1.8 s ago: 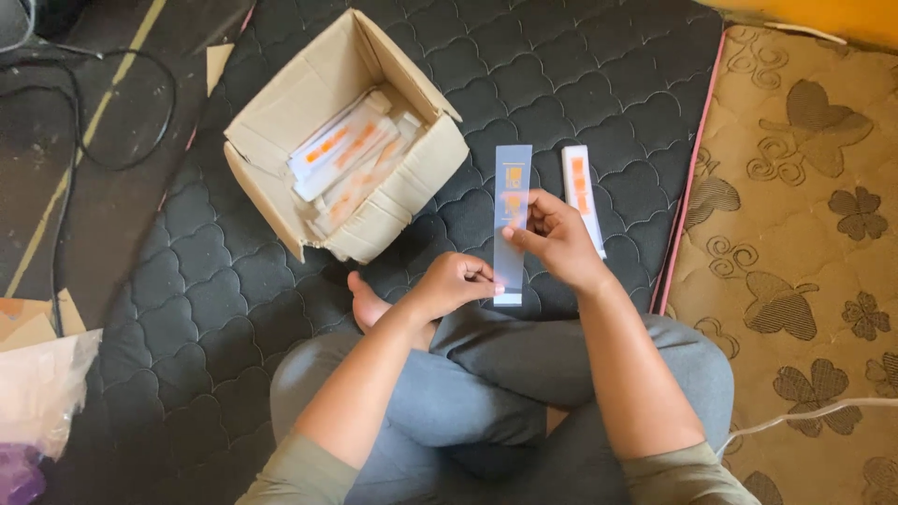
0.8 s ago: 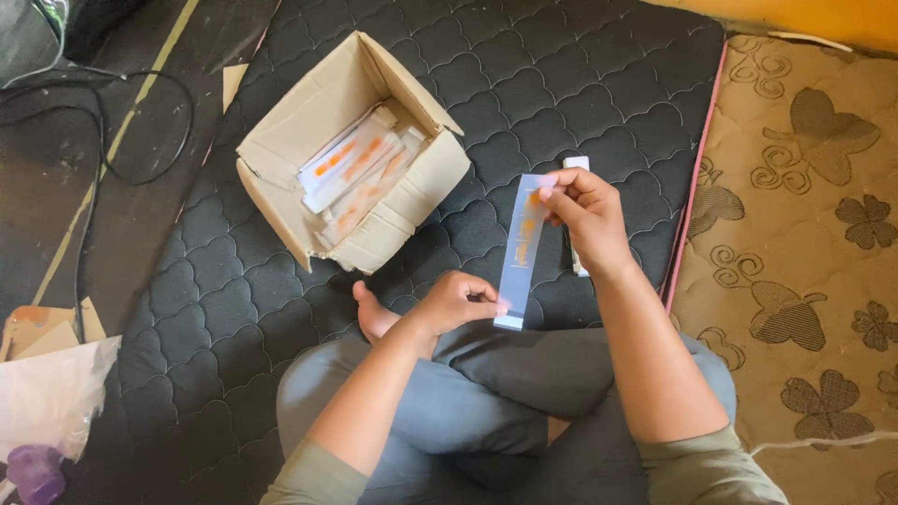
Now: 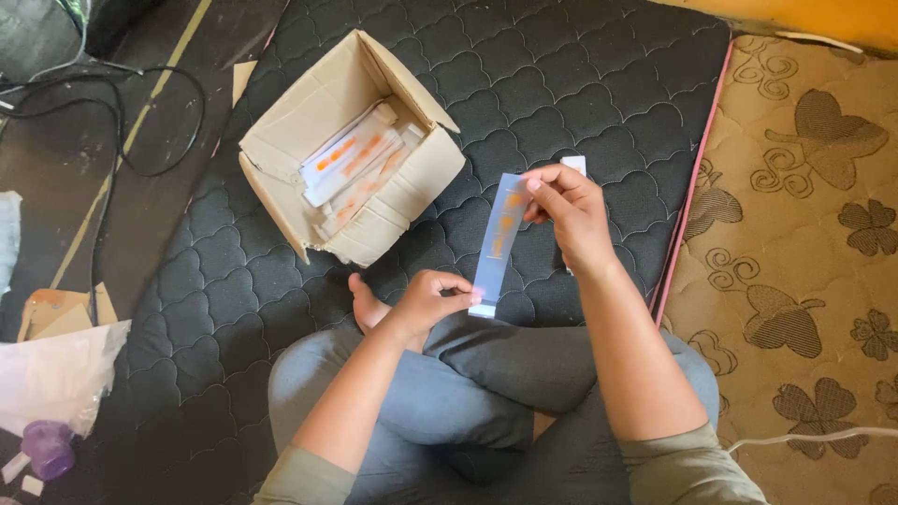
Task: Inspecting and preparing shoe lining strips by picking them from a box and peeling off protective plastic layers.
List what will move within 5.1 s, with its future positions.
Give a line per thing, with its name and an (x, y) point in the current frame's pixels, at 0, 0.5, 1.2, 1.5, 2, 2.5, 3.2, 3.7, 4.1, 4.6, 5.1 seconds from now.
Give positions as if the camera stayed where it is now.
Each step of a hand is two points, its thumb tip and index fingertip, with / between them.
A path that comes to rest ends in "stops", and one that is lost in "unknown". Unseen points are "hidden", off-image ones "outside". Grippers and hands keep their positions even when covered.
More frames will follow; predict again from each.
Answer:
translucent strip with orange print: (498, 244) (504, 240) (479, 258) (471, 264) (465, 262) (473, 256) (487, 245) (495, 242) (500, 242) (506, 236) (511, 237)
left hand: (480, 302)/(477, 296) (478, 298)/(482, 292) (464, 240)/(493, 242) (473, 238)/(492, 244) (470, 236)/(489, 241) (478, 242)/(496, 243) (488, 251)/(505, 255) (495, 259)/(510, 262) (499, 264)/(514, 266) (503, 270)/(516, 272) (508, 276)/(517, 278)
right hand: (530, 182)/(523, 180) (535, 185)/(530, 180) (485, 215)/(481, 209) (476, 226)/(474, 218) (471, 229)/(470, 224) (480, 216)/(477, 211) (502, 192)/(501, 187) (519, 183)/(516, 178) (527, 179)/(525, 173) (534, 174)/(533, 171) (540, 170)/(537, 168)

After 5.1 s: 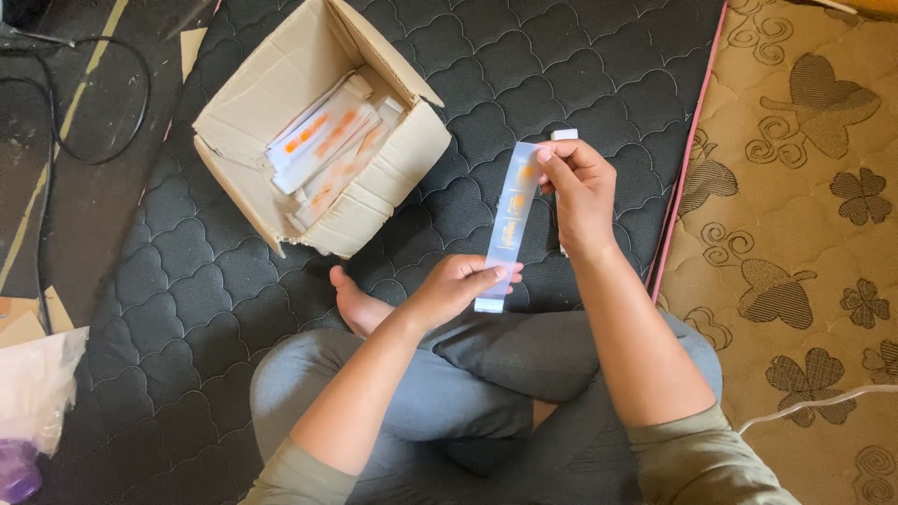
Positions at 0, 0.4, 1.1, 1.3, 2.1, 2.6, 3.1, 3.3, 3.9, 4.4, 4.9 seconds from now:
translucent strip with orange print: (509, 227) (513, 224) (517, 220) (519, 219) (523, 215) (525, 213) (532, 205) (550, 207) (619, 188) (596, 169) (576, 176)
left hand: (508, 271)/(516, 271) (514, 279)/(520, 280) (515, 285)/(522, 290) (514, 288)/(522, 296) (514, 287)/(507, 313) (514, 286)/(505, 313) (513, 275)/(513, 296) (522, 279)/(525, 295) (570, 253)/(573, 254) (558, 234)/(559, 229) (560, 237)/(547, 219)
right hand: (540, 152)/(536, 151) (545, 149)/(543, 150) (552, 145)/(550, 147) (554, 143)/(552, 144) (560, 140)/(556, 139) (562, 138)/(558, 137) (572, 137)/(568, 133) (599, 142)/(593, 133) (686, 127)/(685, 117) (638, 123)/(644, 109) (602, 122)/(607, 112)

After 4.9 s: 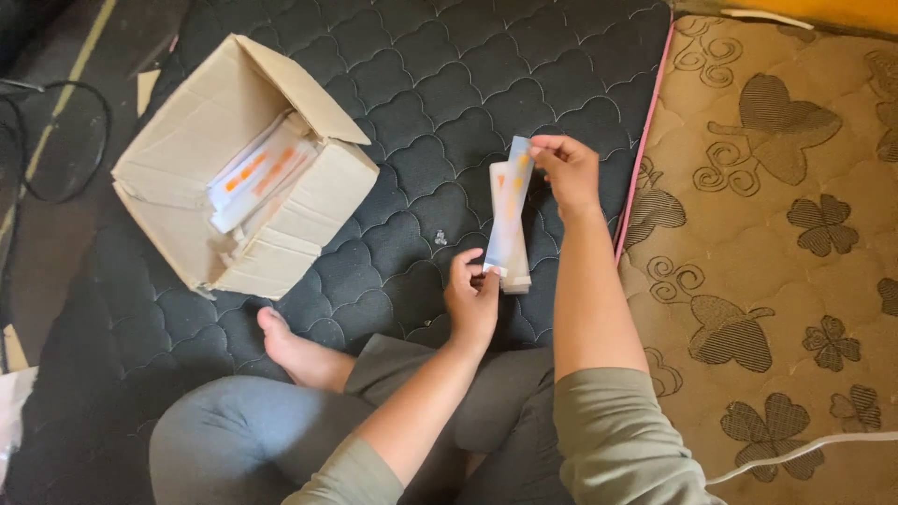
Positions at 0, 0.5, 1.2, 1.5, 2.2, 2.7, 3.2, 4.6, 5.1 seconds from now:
left hand: (493, 272)/(480, 253) (520, 281)/(515, 276) (511, 277)/(491, 259) (537, 283)/(480, 240) (525, 279)/(491, 243) (523, 278)/(491, 241) (526, 279)/(491, 240) (193, 242)/(185, 220) (224, 203)/(216, 192)
right hand: (532, 152)/(536, 141) (516, 168)/(513, 151) (515, 169)/(517, 156) (512, 169)/(519, 155) (500, 169)/(512, 155) (498, 169)/(506, 157) (496, 165)/(504, 157) (367, 251)/(352, 214) (222, 185)/(210, 171)

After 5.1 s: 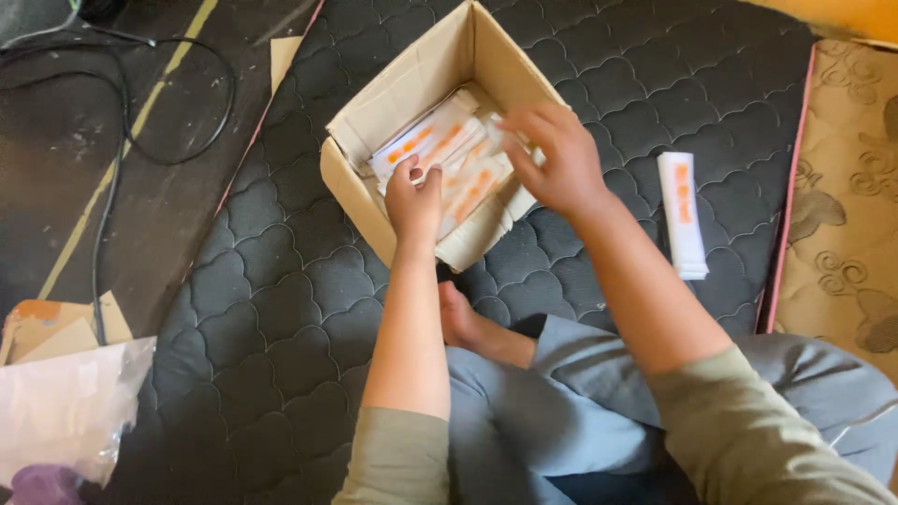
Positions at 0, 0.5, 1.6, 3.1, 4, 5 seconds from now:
translucent strip with orange print: hidden (447, 184) (446, 181) (643, 234) (665, 236) (681, 245)
left hand: (437, 168)/(415, 158) (439, 215)/(427, 197) (456, 215)/(429, 201) (566, 238)/(560, 231) (594, 233)/(582, 229) (609, 240)/(595, 237)
right hand: (502, 142)/(498, 126) (477, 171)/(478, 167) (464, 151)/(462, 153) (711, 222)/(710, 210) (695, 227)/(666, 214) (636, 249)/(619, 224)

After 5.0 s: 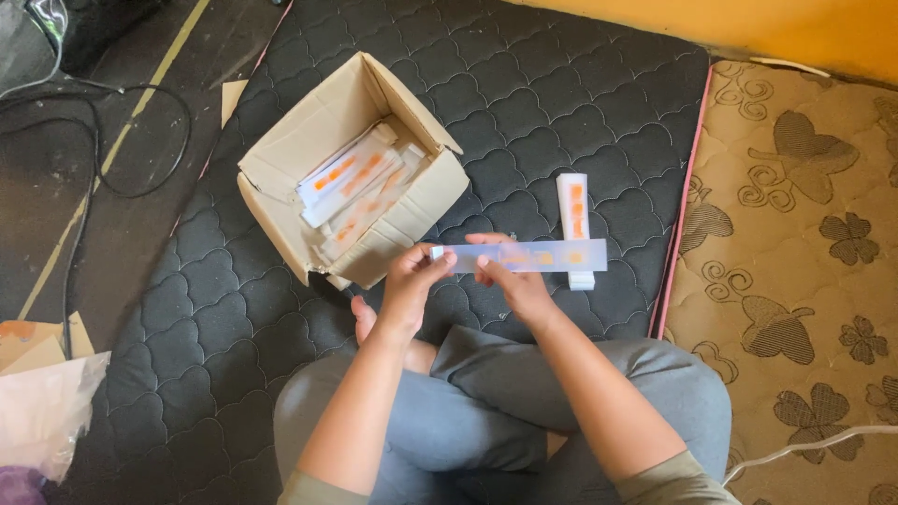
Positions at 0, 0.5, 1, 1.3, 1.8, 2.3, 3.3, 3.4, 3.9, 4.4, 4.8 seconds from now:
translucent strip with orange print: (519, 257) (534, 264) (535, 266) (533, 263) (530, 261) (524, 261) (511, 259) (510, 259) (498, 258) (486, 256) (480, 253)
left hand: (457, 253)/(452, 251) (469, 262)/(467, 265) (473, 261)/(467, 270) (470, 259)/(464, 269) (466, 258)/(460, 267) (457, 253)/(457, 255) (441, 250)/(445, 254) (440, 250)/(443, 254) (429, 248)/(432, 250) (419, 244)/(421, 248) (414, 243)/(417, 247)
right hand: (478, 261)/(469, 239) (466, 270)/(461, 249) (467, 269)/(458, 254) (469, 266)/(460, 250) (472, 264)/(463, 246) (480, 258)/(467, 243) (484, 257)/(467, 241) (483, 256)/(468, 241) stops

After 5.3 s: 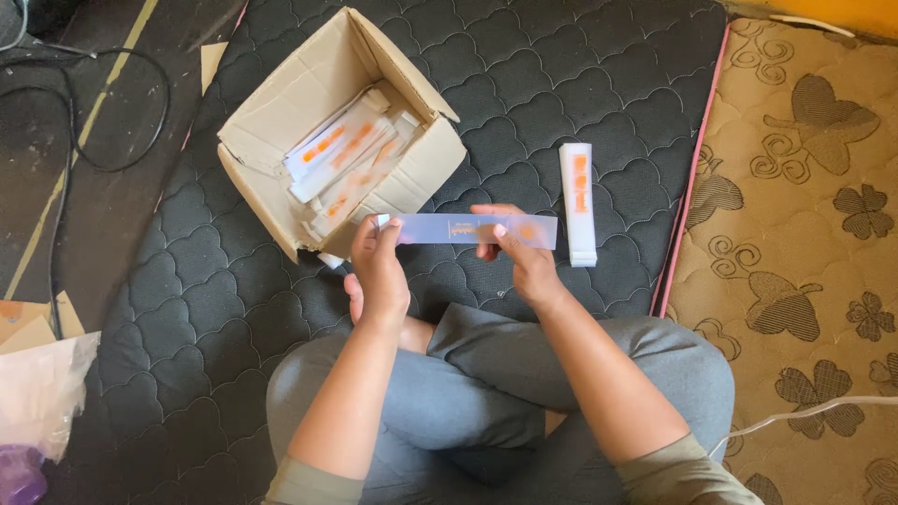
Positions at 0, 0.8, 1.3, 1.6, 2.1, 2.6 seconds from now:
translucent strip with orange print: (467, 229) (446, 221) (442, 215) (439, 213) (437, 215) (415, 239)
left hand: (395, 221)/(396, 224) (379, 213)/(377, 218) (373, 211)/(376, 214) (370, 210)/(375, 213) (362, 208)/(369, 204) (449, 248)/(457, 205)
right hand: (497, 230)/(473, 210) (506, 223)/(484, 201) (513, 219)/(492, 196) (515, 214)/(505, 192) (523, 212)/(512, 193) (498, 229)/(488, 211)

